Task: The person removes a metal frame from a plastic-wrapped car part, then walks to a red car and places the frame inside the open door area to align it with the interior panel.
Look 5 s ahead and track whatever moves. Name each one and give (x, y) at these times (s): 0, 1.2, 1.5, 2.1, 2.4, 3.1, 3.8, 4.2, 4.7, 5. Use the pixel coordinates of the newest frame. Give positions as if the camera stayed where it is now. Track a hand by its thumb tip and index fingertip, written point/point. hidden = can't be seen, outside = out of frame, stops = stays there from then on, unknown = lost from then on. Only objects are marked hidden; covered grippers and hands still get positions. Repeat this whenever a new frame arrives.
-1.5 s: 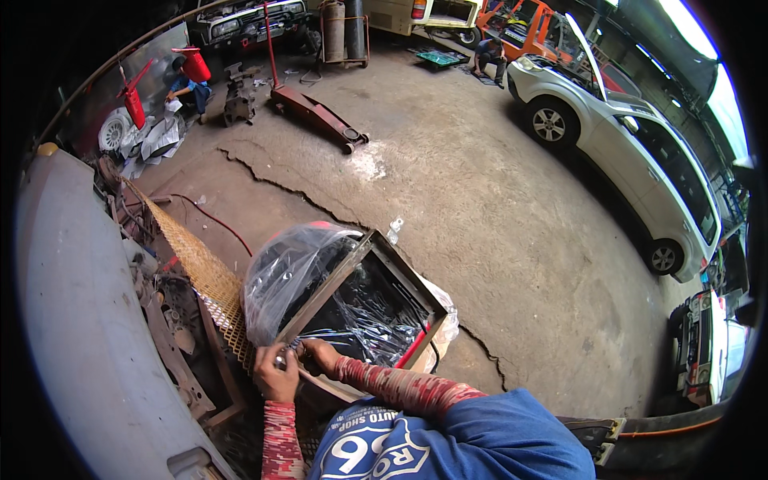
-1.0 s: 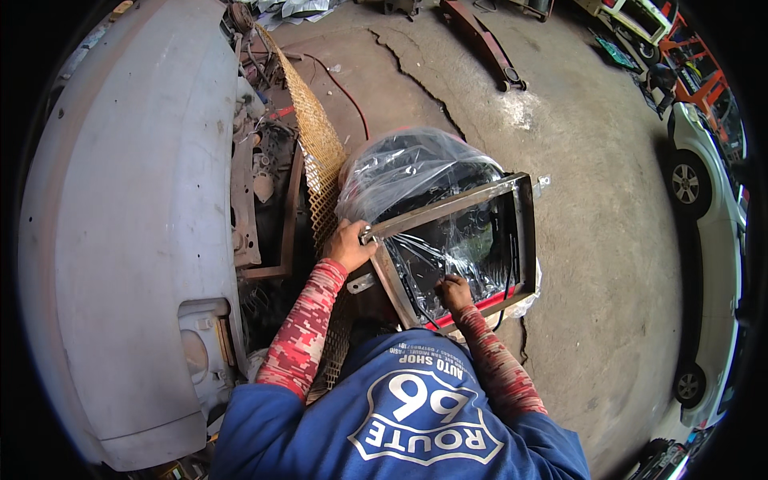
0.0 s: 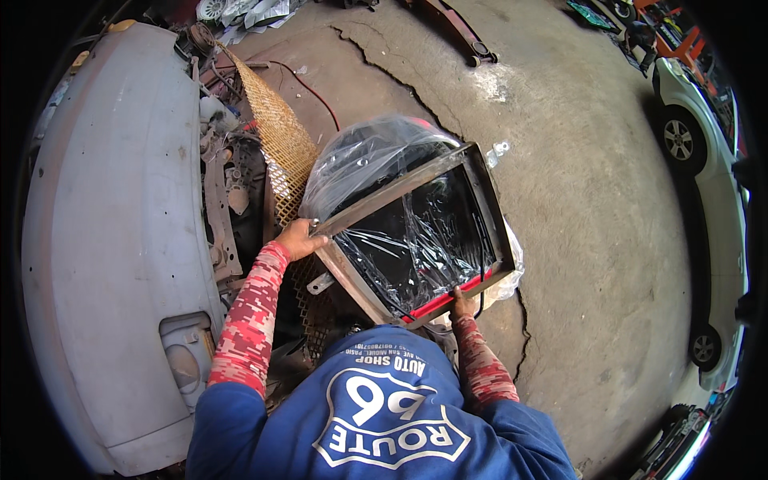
silver wrench: (313, 224) (290, 261) (289, 256) (304, 226) (331, 242) (380, 273) (375, 277) (376, 279) (380, 277) (380, 273)
left hand: (324, 239)/(320, 231) (311, 222)/(311, 226) (310, 219)/(309, 221) (322, 225)/(320, 226) (351, 247)/(349, 243) (399, 280)/(397, 271) (398, 281)/(397, 274) (397, 284)/(397, 273) (398, 282)/(396, 273) (396, 280)/(395, 267)
right hand: (457, 284)/(452, 289) (451, 282)/(449, 289) (450, 284)/(450, 290) (452, 293)/(458, 294) (463, 291)/(461, 294) (409, 259)/(400, 255) (402, 265)/(393, 265) (403, 259)/(392, 259) (402, 269)/(392, 263) (402, 266)/(392, 254)

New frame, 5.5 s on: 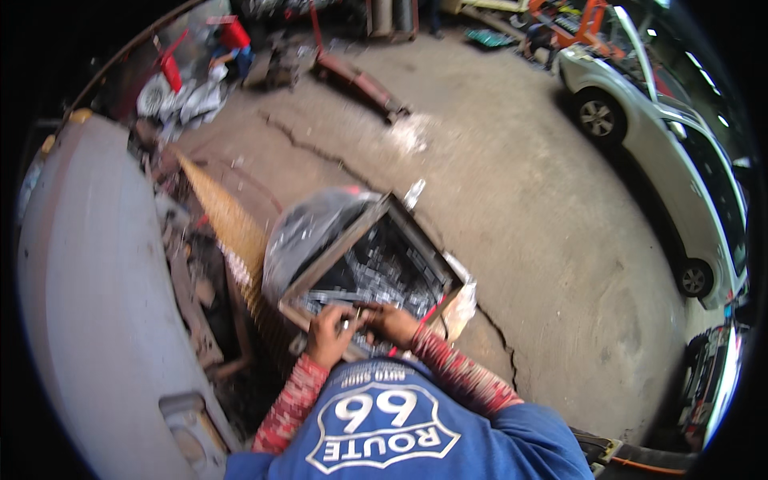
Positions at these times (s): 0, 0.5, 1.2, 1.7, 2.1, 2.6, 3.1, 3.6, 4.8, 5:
square metal frame: (377, 276) (377, 276) (397, 288) (448, 299) (467, 342) (498, 335) (512, 296) stops
silver wrench: (346, 323) (343, 323) (360, 320) (350, 324) (343, 327) (297, 345) (381, 363) (458, 392) (494, 403) (487, 395)
small metal bolt: hidden (362, 314) hidden hidden hidden (326, 352) (407, 373) (477, 395) (509, 410) (502, 405)
left hand: (360, 318)/(352, 315) (360, 322)/(355, 315) (370, 324)/(363, 316) (374, 328)/(372, 324) (355, 335)/(351, 328) (323, 354)/(325, 348) (407, 378)/(410, 367) (479, 399)/(478, 391) (508, 412)/(510, 406) (500, 407)/(503, 402)
right hand: (361, 314)/(355, 308) (371, 306)/(359, 309) (373, 309)/(365, 314) (376, 338)/(375, 334) (427, 355)/(438, 362) (440, 373)/(439, 363) (415, 367)/(407, 365) (485, 394)/(475, 393) (519, 410)/(514, 406) (512, 406)/(506, 401)

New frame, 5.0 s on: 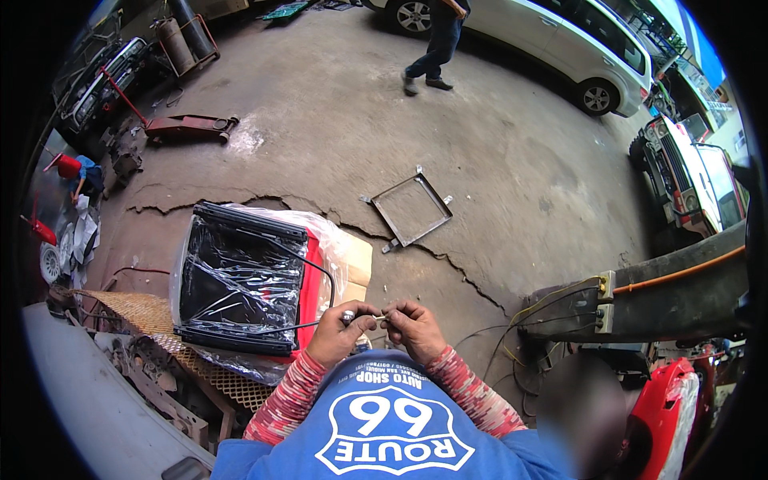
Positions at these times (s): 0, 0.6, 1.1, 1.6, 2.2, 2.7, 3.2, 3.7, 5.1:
silver wrench: (349, 316) (337, 316) (387, 294) (435, 298) (401, 276) (398, 264) (436, 267) (432, 335) hidden
small metal bolt: (380, 317) (364, 314) (411, 284) (448, 291) (417, 265) (418, 257) hidden hidden hidden
left hand: (374, 321)/(378, 313) (356, 318)/(358, 311) (404, 290)/(402, 284) (451, 292)/(445, 285) (413, 272)/(411, 270) (416, 261)/(414, 257) (443, 264)/(432, 263) (436, 334)/(427, 340) (486, 306)/(481, 315)
right hand: (393, 312)/(386, 310) (374, 309)/(365, 312) (416, 289)/(410, 287) (449, 281)/(448, 298) (463, 245)/(428, 272) (458, 232)/(431, 254) (504, 200)/(484, 223) (542, 263)/(540, 275) (501, 179)/(502, 183)

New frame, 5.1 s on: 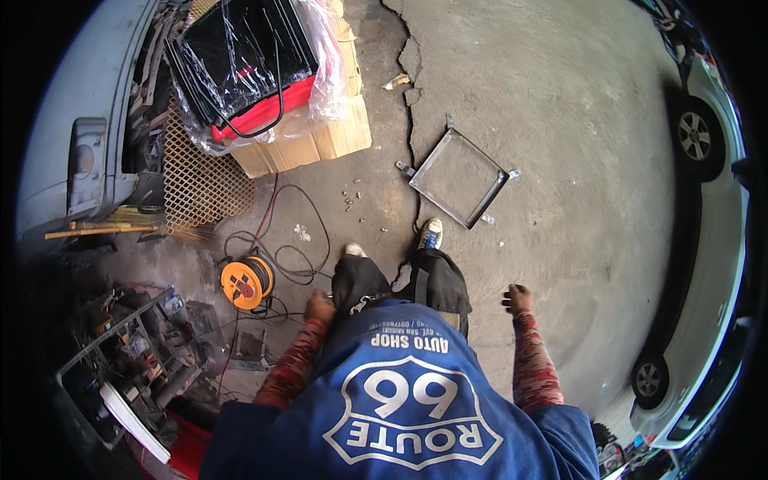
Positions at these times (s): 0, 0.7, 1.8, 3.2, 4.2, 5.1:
square metal frame: (460, 178) (454, 174) (460, 192) hidden (226, 341) (218, 404)
left hand: (330, 299)/(321, 296) (376, 281)/(374, 277) (385, 281)/(379, 277) (374, 356)/(385, 356) (312, 400)/(319, 396) (304, 446)/(304, 443)
right hand: (510, 284)/(508, 285) (435, 217)/(444, 216) (478, 212)/(483, 210) (335, 278)/(336, 272) (224, 364)/(225, 358) (220, 424)/(216, 422)

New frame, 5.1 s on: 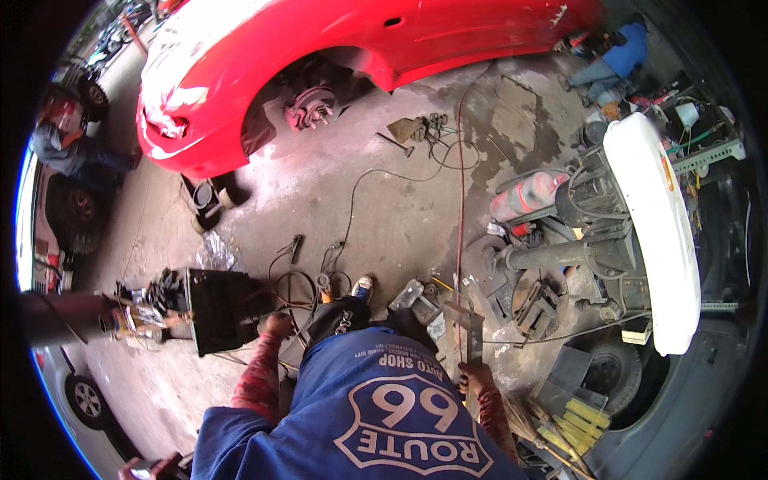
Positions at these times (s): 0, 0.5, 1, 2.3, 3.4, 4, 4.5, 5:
square metal frame: (466, 342) (474, 242) (515, 138) (596, 90) hidden (585, 61) stops
red car door with newspaper-covered window: (486, 30) (486, 30) (486, 30) (486, 30) outside outside (512, 36) (529, 40)
left hand: (290, 317)/(294, 320) (347, 200)/(346, 206) (403, 103)/(399, 106) (552, 8)/(548, 13) (537, 4)/(534, 5) (556, 25)/(552, 25) (562, 60)/(559, 62) (564, 52)/(561, 57)
right hand: (458, 364)/(466, 373) (466, 252)/(469, 264) (508, 143)/(509, 155) (594, 90)/(595, 95) (589, 70)/(589, 74) stops

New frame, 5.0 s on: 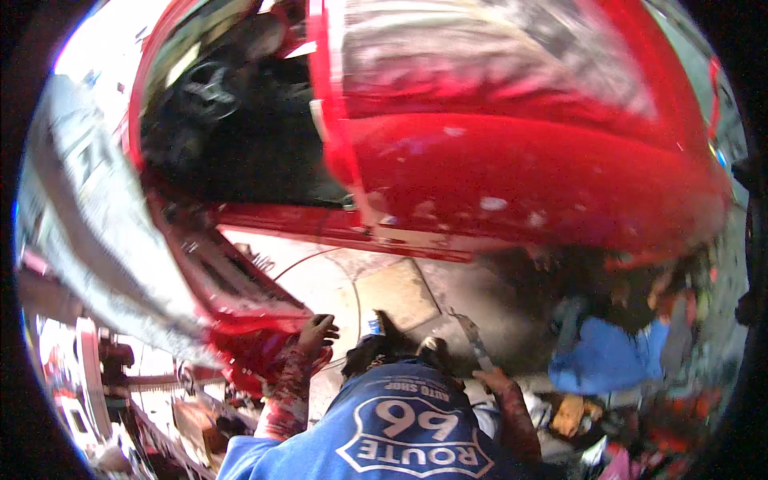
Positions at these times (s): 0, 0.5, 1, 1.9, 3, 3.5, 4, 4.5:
square metal frame: (478, 350) (468, 340) (419, 298) (369, 208) (301, 123) (284, 85) (249, 100) (273, 132)
red car door with newspaper-covered window: (180, 276) (180, 276) (166, 303) (154, 337) (154, 325) stops
left hand: (329, 318)/(333, 320) (295, 310)/(311, 314) (285, 339)/(313, 350) (283, 375)/(282, 383) (284, 345)/(292, 352) (240, 231)/(240, 237) (208, 143)/(224, 145) (229, 140)/(241, 144)
right hand: (472, 372)/(481, 383) (462, 359)/(471, 361) (418, 317)/(432, 320) (377, 223)/(379, 227) (310, 112)/(316, 126) (284, 79)/(290, 88) (255, 102)/(268, 106) (264, 127)/(266, 128)

